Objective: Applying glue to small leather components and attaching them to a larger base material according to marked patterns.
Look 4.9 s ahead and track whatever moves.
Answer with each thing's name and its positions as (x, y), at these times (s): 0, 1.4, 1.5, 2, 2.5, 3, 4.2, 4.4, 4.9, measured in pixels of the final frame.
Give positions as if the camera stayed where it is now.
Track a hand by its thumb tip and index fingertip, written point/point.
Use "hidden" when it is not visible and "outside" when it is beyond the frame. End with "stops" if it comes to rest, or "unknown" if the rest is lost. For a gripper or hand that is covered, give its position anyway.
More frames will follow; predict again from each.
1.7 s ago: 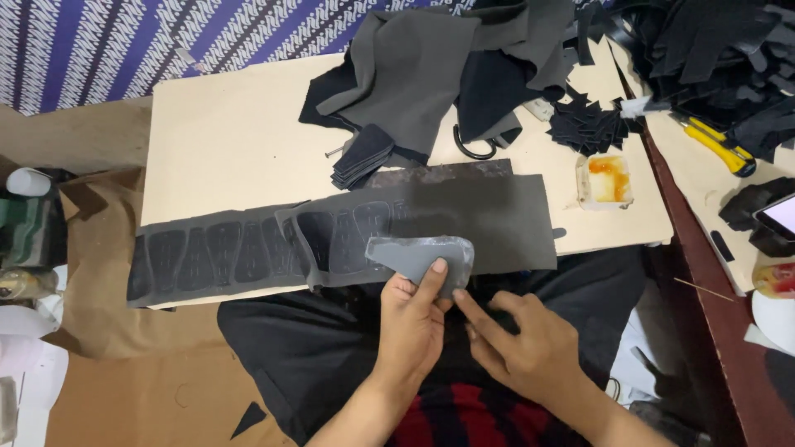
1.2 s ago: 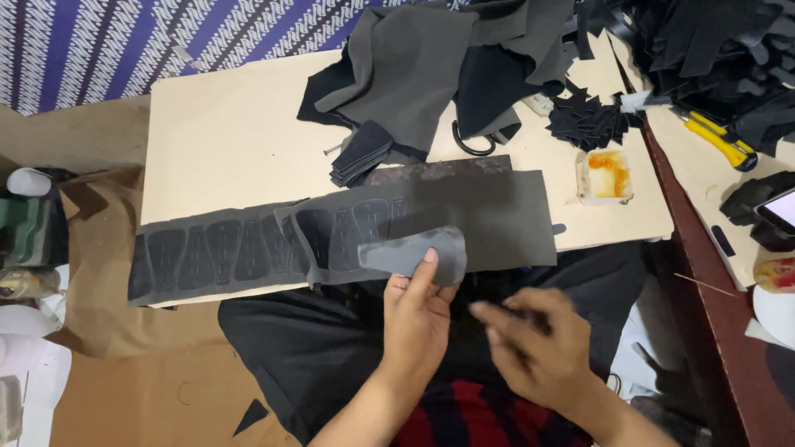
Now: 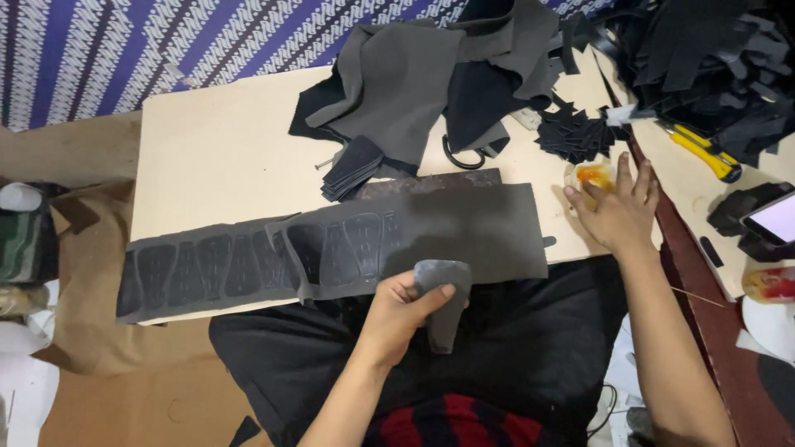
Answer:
tapered dark leather piece with grey backing: (443, 298) (444, 298) (446, 300) (451, 318) (434, 298) (445, 289) (430, 271) (418, 267) (446, 303)
left hand: (450, 287)/(458, 280) (450, 285)/(458, 271) (452, 288)/(462, 273) (460, 299)/(470, 287) (435, 280)/(444, 266) (452, 296)/(457, 272) (438, 274)/(438, 258) (426, 269)/(422, 254) (443, 300)/(454, 289)
right hand: (569, 188)/(582, 181) (598, 224)/(625, 205) (597, 222)/(614, 219) (499, 299)/(471, 282) (481, 339)/(457, 313) (480, 304)/(471, 269) (491, 318)/(459, 291) (507, 339)/(471, 323) (534, 313)/(569, 257)

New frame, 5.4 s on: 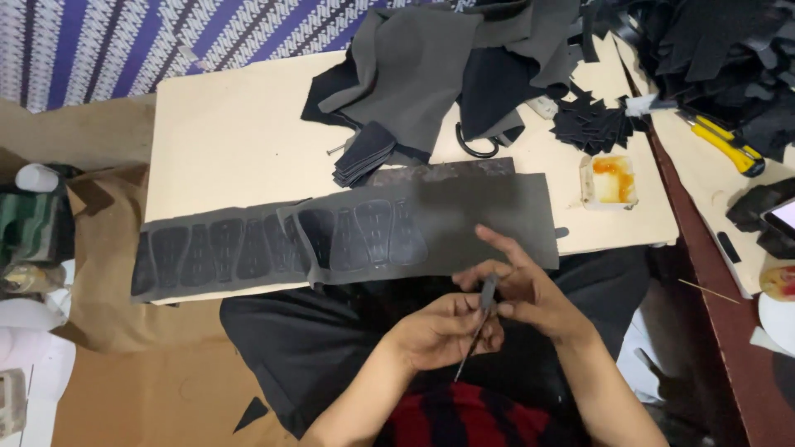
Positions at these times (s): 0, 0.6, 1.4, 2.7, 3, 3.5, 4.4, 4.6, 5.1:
tapered dark leather piece with grey backing: (479, 320) (465, 214) (429, 215) (432, 219) (430, 219) (428, 216) (427, 216) (427, 216) (434, 219)
left hand: (487, 315)/(489, 316) (394, 252)/(406, 245) (414, 271)/(422, 252) (423, 275)/(422, 268) (423, 273)/(422, 268) (435, 275)/(434, 242) (442, 268)/(440, 250) (441, 269)/(440, 252) (440, 244)/(432, 222)
right hand: (497, 315)/(483, 227) (466, 211)/(477, 143) (436, 208)/(451, 161) (438, 212)/(452, 170) (440, 213)/(450, 171) (440, 208)/(450, 169) (436, 204)/(441, 163) (435, 204)/(440, 163) (446, 221)/(440, 179)

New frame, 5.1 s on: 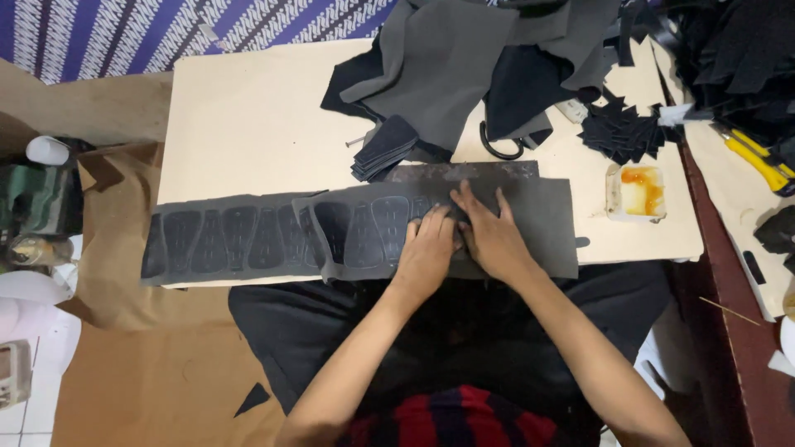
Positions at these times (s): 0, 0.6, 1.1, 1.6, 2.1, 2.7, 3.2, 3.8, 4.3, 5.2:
left hand: (458, 248)/(451, 224) (457, 266)/(455, 203) (498, 221)/(470, 181) (514, 241)/(486, 189) (539, 292)/(519, 287) (498, 244)/(504, 252) (489, 252)/(469, 286) (487, 260)/(500, 238) (493, 258)/(488, 223) (510, 268)/(515, 264)
right hand: (466, 225)/(463, 182) (468, 276)/(464, 238) (504, 273)/(528, 237) (564, 274)/(589, 242) (548, 312)/(569, 256) (532, 315)/(543, 253) (604, 312)/(593, 239) (572, 344)/(602, 264) (616, 350)/(559, 252) (600, 319)/(505, 251)

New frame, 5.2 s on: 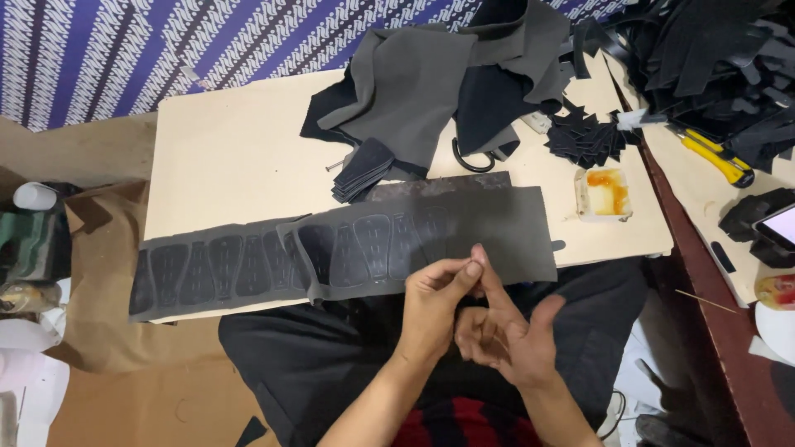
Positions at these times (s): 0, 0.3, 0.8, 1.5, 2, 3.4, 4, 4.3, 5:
tapered dark leather piece with grey backing: hidden hidden hidden (368, 159) (369, 158) (450, 359) (436, 364) (439, 365) (434, 268)
left hand: (479, 268)/(484, 264) (465, 266)/(474, 275) (414, 226)/(418, 229) (348, 166)/(334, 152) (354, 168)/(347, 161) (470, 318)/(482, 318) (465, 323)/(472, 332) (471, 325)/(479, 328) (422, 241)/(420, 237)
right hand: (563, 308)/(475, 252) (508, 328)/(472, 257) (606, 272)/(568, 228) (574, 198)/(591, 188) (615, 197)/(617, 192) (506, 322)/(480, 307) (508, 317)/(481, 307) (509, 322)/(474, 309) (556, 254)/(592, 209)

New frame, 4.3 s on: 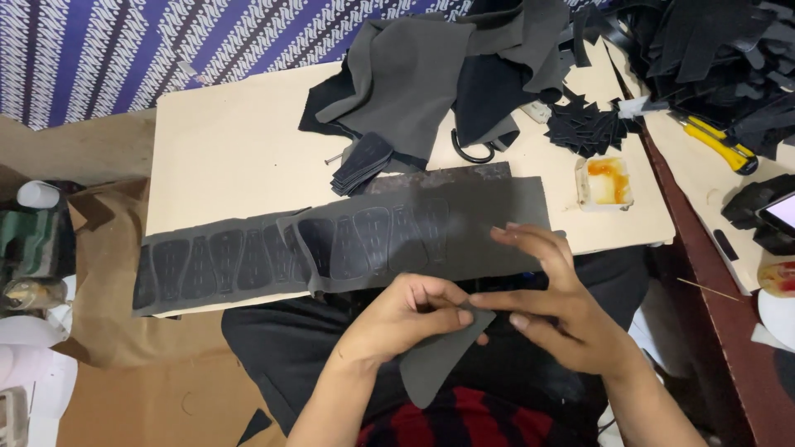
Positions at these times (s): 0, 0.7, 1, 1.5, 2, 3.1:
tapered dark leather piece with grey backing: (441, 358) (436, 261) (472, 245) (472, 236) (473, 238) (463, 226)
left hand: (472, 317)/(480, 320) (422, 234)/(421, 231) (473, 217)/(467, 209) (468, 219)/(462, 210) (469, 218)/(463, 210) (442, 222)/(435, 224)
right hand: (510, 313)/(475, 301) (557, 245)/(594, 198) (540, 233)/(546, 206) (493, 220)/(484, 207) (497, 238)/(486, 225) (498, 237)/(480, 216)

